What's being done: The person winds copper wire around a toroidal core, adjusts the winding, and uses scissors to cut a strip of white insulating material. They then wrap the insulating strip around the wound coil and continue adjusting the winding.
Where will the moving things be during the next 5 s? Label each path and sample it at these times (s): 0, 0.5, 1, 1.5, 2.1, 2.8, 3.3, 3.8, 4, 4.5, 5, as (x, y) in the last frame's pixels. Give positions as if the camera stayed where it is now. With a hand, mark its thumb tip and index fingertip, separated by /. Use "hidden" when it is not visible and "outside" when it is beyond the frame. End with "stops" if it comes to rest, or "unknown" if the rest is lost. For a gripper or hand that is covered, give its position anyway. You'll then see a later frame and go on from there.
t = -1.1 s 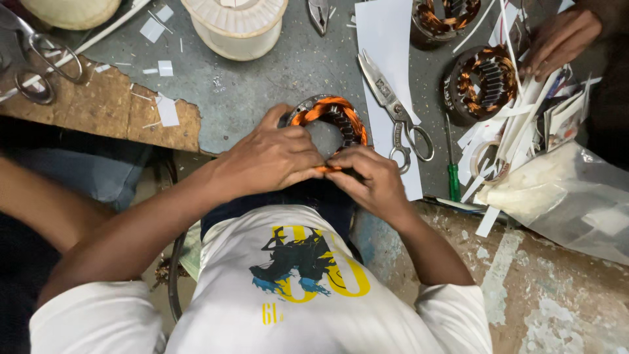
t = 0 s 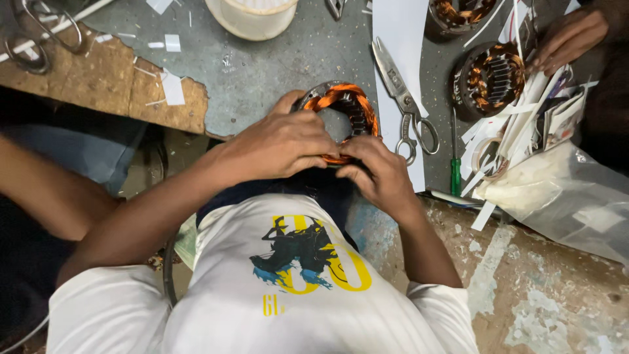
copper-wound stator ring: (336, 124) (332, 130) (337, 138) (339, 142) (335, 133) (330, 135) (328, 133) (328, 137) (330, 131) (331, 124) (333, 132)
left hand: (323, 172)/(332, 159) (336, 183)/(344, 154) (336, 186)/(333, 174) (332, 191)/(340, 171) (325, 182)/(343, 157) (323, 182)/(322, 160) (324, 179)/(316, 168) (318, 171)/(321, 166) (316, 179)/(320, 164) (336, 174)/(339, 138) (321, 179)/(331, 165)
right hand: (339, 171)/(346, 153) (354, 172)/(354, 148) (349, 177)/(349, 164) (355, 183)/(353, 170) (392, 159)/(389, 146) (331, 177)/(334, 160) (334, 179)/(335, 165) (338, 173)/(336, 160) (336, 181)/(341, 159) (359, 164)/(363, 134) (346, 175)/(351, 165)

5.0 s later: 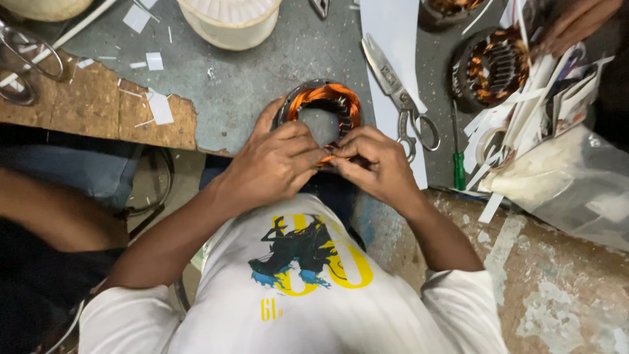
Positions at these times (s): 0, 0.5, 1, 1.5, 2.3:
copper-wound stator ring: (319, 122) (317, 122) (317, 122) (311, 117) (357, 111)
left hand: (310, 172)/(319, 157) (323, 182)/(327, 149) (305, 177)/(312, 152) (312, 167)/(308, 149) (341, 163)/(341, 149)
right hand: (336, 166)/(341, 155) (344, 156)/(342, 142) (327, 172)/(324, 143) (320, 162)/(323, 146) (362, 142)/(367, 132)

